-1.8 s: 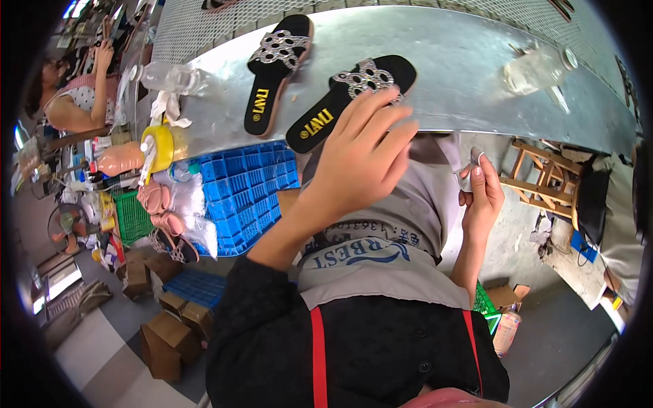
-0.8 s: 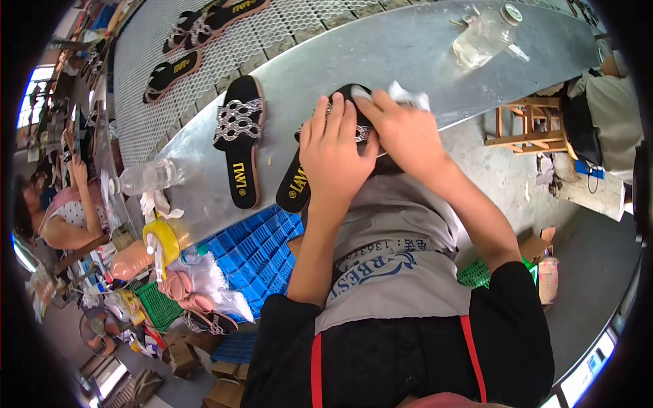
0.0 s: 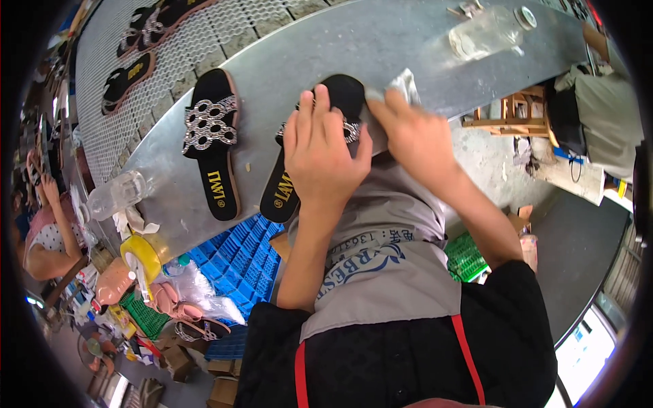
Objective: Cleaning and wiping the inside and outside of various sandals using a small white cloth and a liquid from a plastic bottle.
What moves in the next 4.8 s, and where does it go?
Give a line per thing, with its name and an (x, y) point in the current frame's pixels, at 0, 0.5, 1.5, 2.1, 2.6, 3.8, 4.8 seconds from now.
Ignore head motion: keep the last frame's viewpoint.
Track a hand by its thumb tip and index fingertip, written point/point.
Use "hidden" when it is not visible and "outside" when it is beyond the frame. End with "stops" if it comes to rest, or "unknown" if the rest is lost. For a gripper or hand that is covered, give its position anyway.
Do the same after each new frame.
black rhinestone sandal: (311, 148) (313, 143) (305, 150) (318, 155) (221, 24) (221, 24) hidden
black rhinestone sandal: hidden hidden (182, 144) (182, 144) (182, 144) (321, 118) (319, 120)
small white cloth: (400, 89) (395, 98) (382, 77) (437, 155) (413, 164) (417, 146) (323, 191)
left hand: (358, 128)/(338, 116) (359, 128)/(337, 117) (359, 127)/(338, 116) (340, 136)/(328, 107) (195, 45)/(147, 48) (316, 152)/(304, 107) (323, 179)/(262, 164)
right hand: (389, 123)/(374, 100) (371, 134)/(362, 106) (371, 118)/(356, 92) (448, 179)/(435, 159) (425, 177)/(412, 167) (420, 163)/(412, 150) (352, 205)/(312, 195)

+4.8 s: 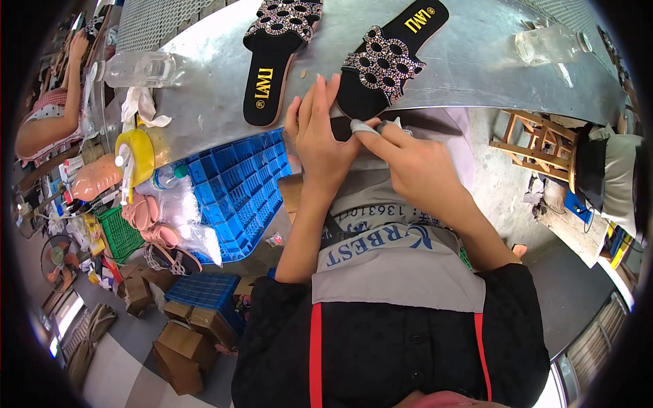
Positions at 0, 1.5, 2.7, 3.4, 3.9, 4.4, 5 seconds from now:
small white cloth: (372, 126) (434, 131) (428, 138) (425, 137) (434, 138) (425, 204) (383, 192)
left hand: (370, 121)/(320, 77) (369, 128)/(370, 114) (363, 123)/(365, 110) (363, 121)/(369, 107) (360, 122)/(364, 110) (421, 189)/(430, 168) (368, 191)/(354, 181)
right hand: (395, 153)/(361, 125) (439, 151)/(426, 129) (436, 155)/(423, 134) (434, 157)/(420, 135) (438, 155)/(429, 136) (434, 201)/(409, 168) (387, 195)/(378, 181)

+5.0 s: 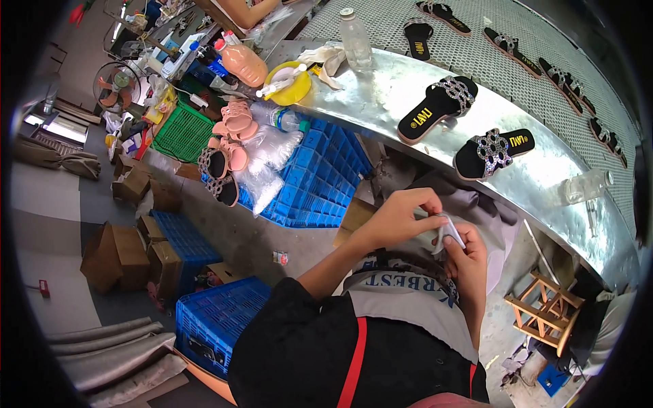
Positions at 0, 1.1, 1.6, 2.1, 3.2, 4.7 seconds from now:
small white cloth: (447, 234) (447, 192) (453, 196) (475, 207) (558, 264) (505, 296)
clear plastic bottle: (584, 188) (584, 188) (584, 188) (584, 188) (584, 188) (488, 292)
left hand: (441, 224)/(435, 213) (442, 169)/(449, 163) (443, 167)/(444, 149) (469, 178)/(476, 160) (562, 195)/(565, 165) (491, 299)/(476, 295)
right hand: (447, 239)/(445, 227) (475, 154)/(459, 158) (459, 180)/(447, 185) (488, 198)/(472, 185) (567, 265)/(564, 263) (504, 298)/(505, 286)

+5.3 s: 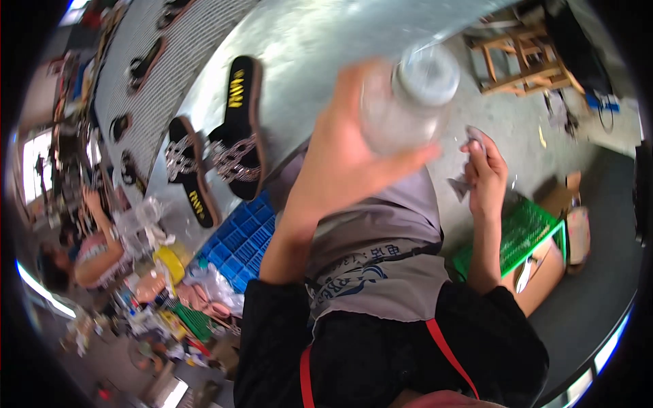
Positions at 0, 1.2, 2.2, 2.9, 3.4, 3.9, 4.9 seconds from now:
black rhinestone sandal: (239, 131) (264, 121) (271, 117) (271, 120) (265, 115) (266, 112) (271, 108)
small white cloth: (468, 161) (302, 158) (301, 140) (294, 136) (275, 152) (267, 148) (277, 144)
clear plastic bottle: (406, 104) (289, 40) stops
left hand: (429, 149)/(389, 68) (260, 106)/(243, 82) (258, 94)/(260, 87) (255, 95)/(256, 86) (252, 95)/(259, 84) (250, 90)/(258, 81) (254, 86)/(262, 78)
right hand: (477, 145)/(471, 130) (337, 170)/(300, 160) (337, 156)/(297, 144) (339, 154)/(300, 145) (309, 163)/(282, 154) (303, 157)/(271, 154) (316, 149)/(276, 149)

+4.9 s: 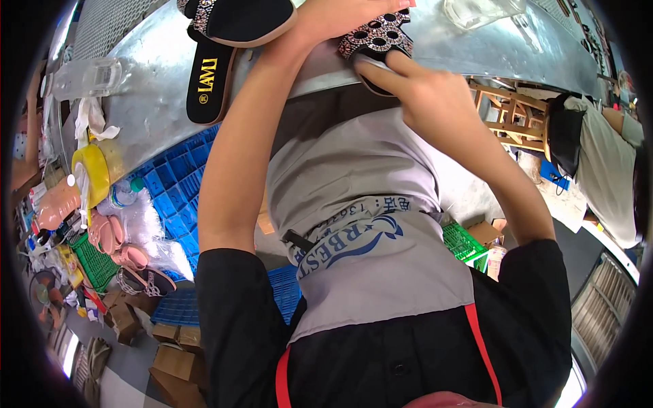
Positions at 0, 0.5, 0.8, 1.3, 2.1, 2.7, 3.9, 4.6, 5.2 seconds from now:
black rhinestone sandal: (375, 29) (377, 30) (378, 28) (376, 28) (367, 19) (360, 32) (366, 20) (411, 66) hidden
small white cloth: (369, 62) (367, 60) (368, 59) (367, 64) (407, 110) (388, 74) (345, 118) (404, 160) (396, 154)
left hand: (402, 1)/(406, 2) (408, 4)/(410, 3) (411, 4)/(413, 3) (407, 1)/outside (391, 1)/outside (387, 4)/(392, 1) (386, 11)/(381, 2) (429, 80)/(433, 14) outside
right hand: (407, 91)/(367, 65) (415, 92)/(367, 67) (420, 92)/(371, 67) (418, 86)/(368, 65) (433, 147)/(404, 114) (412, 108)/(388, 72) (371, 152)/(339, 130) (406, 158)/(398, 143) (394, 150)/(385, 135)

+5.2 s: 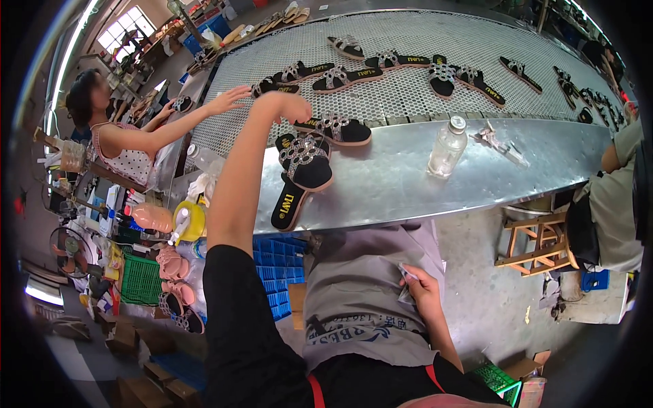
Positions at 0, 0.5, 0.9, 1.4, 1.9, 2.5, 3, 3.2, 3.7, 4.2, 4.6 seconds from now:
black rhinestone sandal: (304, 160) (308, 165) (312, 139) (359, 190) (399, 176) (366, 201) (366, 201) (366, 201) (359, 178) (374, 158) (374, 158)
black rhinestone sandal: (333, 129) (333, 129) (350, 117) (395, 162) (432, 160) (435, 161) (411, 164) (402, 163) (406, 180) (409, 188) (402, 203)
small white cloth: (407, 283) (409, 282) (413, 278) (415, 278) (416, 280) (422, 278) (422, 278) (421, 274) (421, 271) (385, 248) (434, 230)
left hand: (306, 120)/(306, 124) (334, 138)/(314, 129) (332, 122)/(321, 116) (387, 178)/(379, 165) (422, 179)/(419, 164) (430, 180)/(423, 162) (401, 180)/(388, 176) (388, 172)/(384, 168) (379, 176)/(378, 172) (422, 179)/(413, 163) (392, 224)/(409, 198)
right hand: (406, 279)/(400, 267) (408, 278)/(402, 266) (413, 269)/(407, 259) (418, 270)/(412, 260) (419, 273)/(415, 263) (424, 274)/(419, 264) (426, 270)/(421, 260) (423, 268)/(417, 257) (425, 262)/(419, 252) (395, 260)/(387, 244) (429, 252)/(425, 229)

